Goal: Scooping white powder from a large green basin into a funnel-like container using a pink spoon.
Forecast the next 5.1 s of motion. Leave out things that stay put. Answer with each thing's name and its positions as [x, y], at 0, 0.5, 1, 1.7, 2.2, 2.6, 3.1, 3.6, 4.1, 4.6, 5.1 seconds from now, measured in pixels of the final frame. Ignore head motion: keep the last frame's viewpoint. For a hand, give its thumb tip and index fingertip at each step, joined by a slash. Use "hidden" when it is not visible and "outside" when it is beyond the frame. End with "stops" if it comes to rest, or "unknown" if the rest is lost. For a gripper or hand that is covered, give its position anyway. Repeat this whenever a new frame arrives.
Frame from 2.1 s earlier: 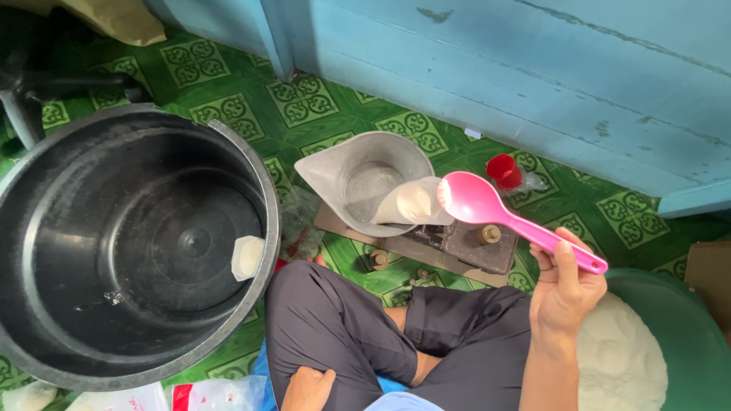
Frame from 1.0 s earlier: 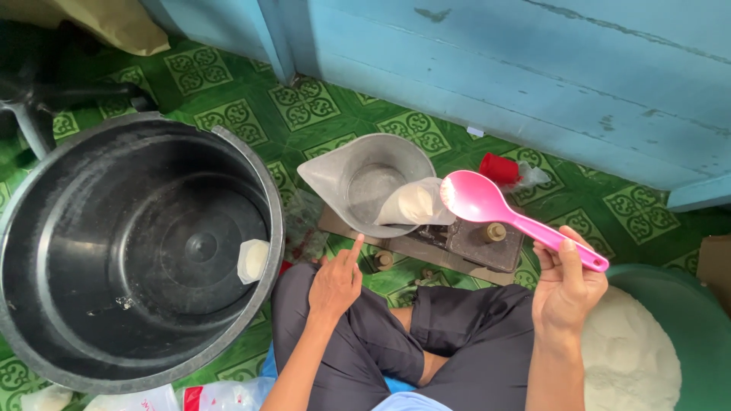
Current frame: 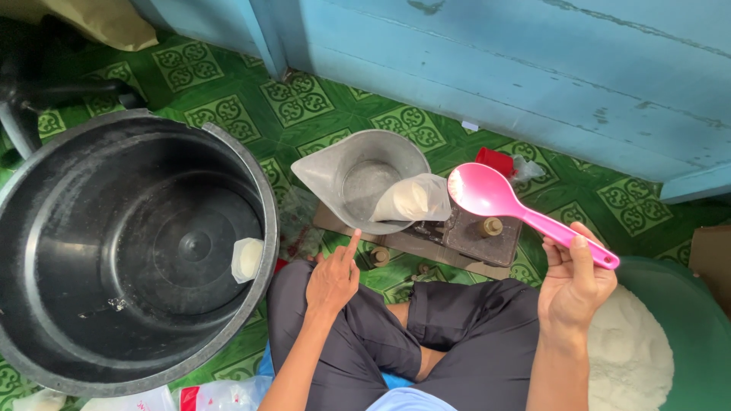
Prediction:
pink plastic spoon: [522, 211] [521, 211] [520, 211] [520, 212] [520, 214] [531, 220] [588, 254] [687, 359] [702, 389] [703, 337] [523, 239]
left hand: [348, 263]/[353, 227] [347, 264]/[353, 227] [347, 264]/[354, 227] [346, 263]/[352, 226] [346, 263]/[351, 226] [349, 261]/[347, 233] [355, 268]/[352, 262] [362, 279]/[357, 273] [362, 279]/[356, 273] [362, 277]/[360, 271] [354, 267]/[355, 265]
right hand: [580, 241]/[579, 225] [579, 240]/[578, 224] [578, 241]/[575, 224] [577, 241]/[576, 225] [577, 244]/[576, 228] [588, 251]/[587, 235] [647, 295]/[643, 279] [727, 409]/[726, 396] [698, 403]/[707, 398] outside [586, 267]/[586, 257]

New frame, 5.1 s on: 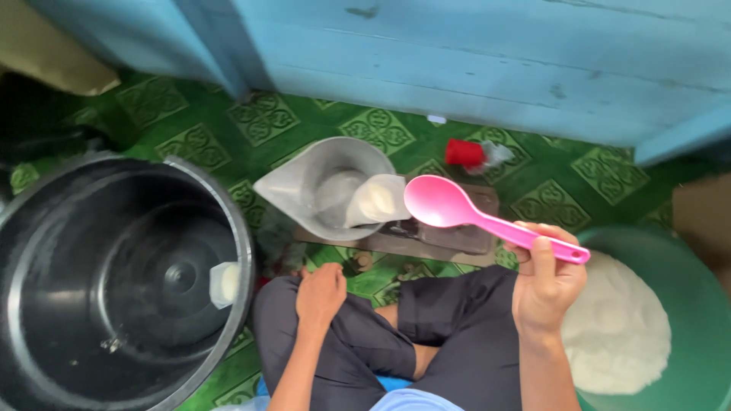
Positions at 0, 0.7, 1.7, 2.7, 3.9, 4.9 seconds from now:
pink plastic spoon: [483, 220] [394, 219] [411, 206] [446, 203] [453, 202] [455, 203]
left hand: [337, 272]/[339, 270] [331, 272]/[329, 270] [330, 272]/[331, 268] [326, 268]/[318, 241] stops
right hand: [545, 238]/[544, 228] [408, 231]/[406, 219] [454, 208]/[452, 204] [497, 215]/[498, 202] [507, 216]/[507, 204] [510, 216]/[510, 204]

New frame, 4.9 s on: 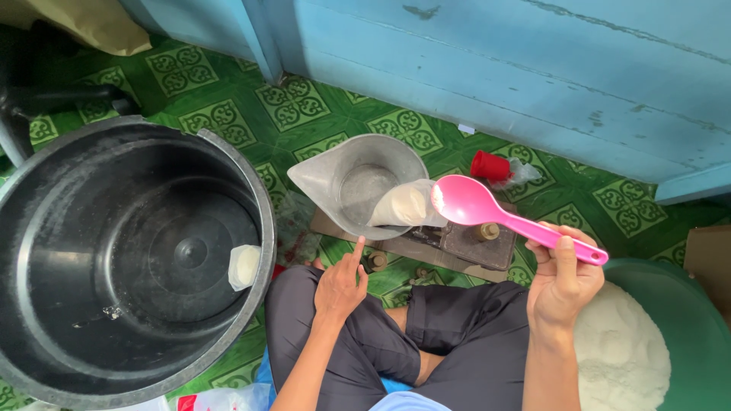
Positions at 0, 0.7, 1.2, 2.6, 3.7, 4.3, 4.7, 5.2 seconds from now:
pink plastic spoon: [508, 219] [507, 219] [507, 218] [524, 226] [671, 368] outside outside [664, 341]
left hand: [357, 267]/[357, 235] [356, 266]/[357, 234] [356, 266]/[356, 234] [356, 267]/[352, 241] [385, 318]/[380, 311] [432, 356]/[432, 329] [428, 356]/[426, 326] [424, 356]/[424, 326]
right hand: [566, 240]/[566, 228] [565, 239]/[566, 228] [566, 240]/[566, 228] [584, 251]/[585, 238] outside/[727, 405] outside outside outside

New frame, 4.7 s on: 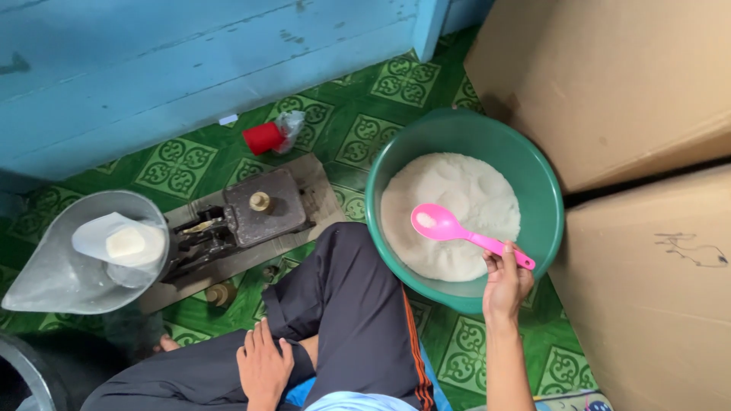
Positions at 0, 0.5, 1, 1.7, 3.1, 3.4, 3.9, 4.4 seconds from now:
pink plastic spoon: [467, 235] [342, 202] [189, 211] [127, 236] [146, 218] stops
right hand: [508, 248]/[504, 241] [397, 209]/[395, 197] [236, 208]/[236, 195] [161, 238]/[163, 230] [186, 211]/[187, 196] stops

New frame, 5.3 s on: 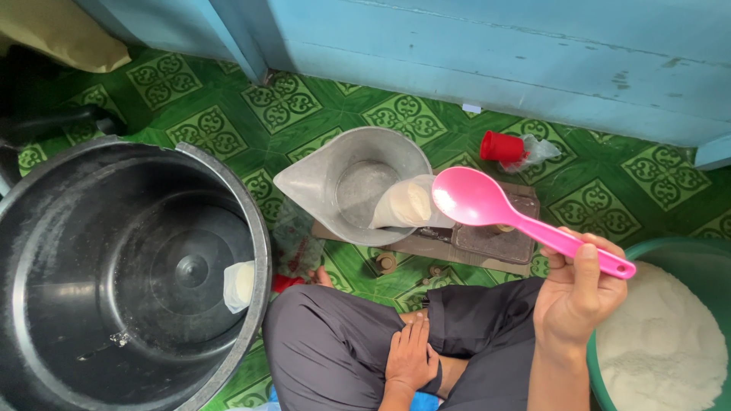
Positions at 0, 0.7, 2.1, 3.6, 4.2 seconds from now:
pink plastic spoon: [521, 220] [510, 225] outside [613, 338] [606, 334]
right hand: [586, 249]/[592, 236] [565, 254]/[576, 244] outside [607, 346]/[609, 335] [601, 343]/[599, 333]

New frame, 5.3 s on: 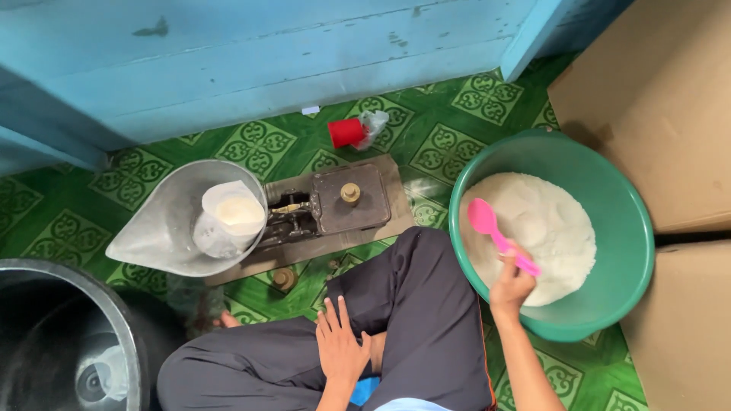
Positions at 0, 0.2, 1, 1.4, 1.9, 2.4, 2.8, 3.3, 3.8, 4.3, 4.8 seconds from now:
pink plastic spoon: [499, 236] [518, 234] [304, 178] [231, 203] [224, 207] [243, 199] [227, 206] [236, 199] [245, 195] [263, 181] [271, 179]
right hand: [509, 253]/[508, 243] [548, 255]/[542, 246] [370, 178]/[349, 165] [262, 196]/[260, 193] [247, 196]/[242, 195] [275, 187]/[268, 184] [250, 193]/[245, 191] [268, 187]/[262, 183] [281, 186]/[273, 180] [313, 173]/[302, 164] [322, 169]/[308, 161]

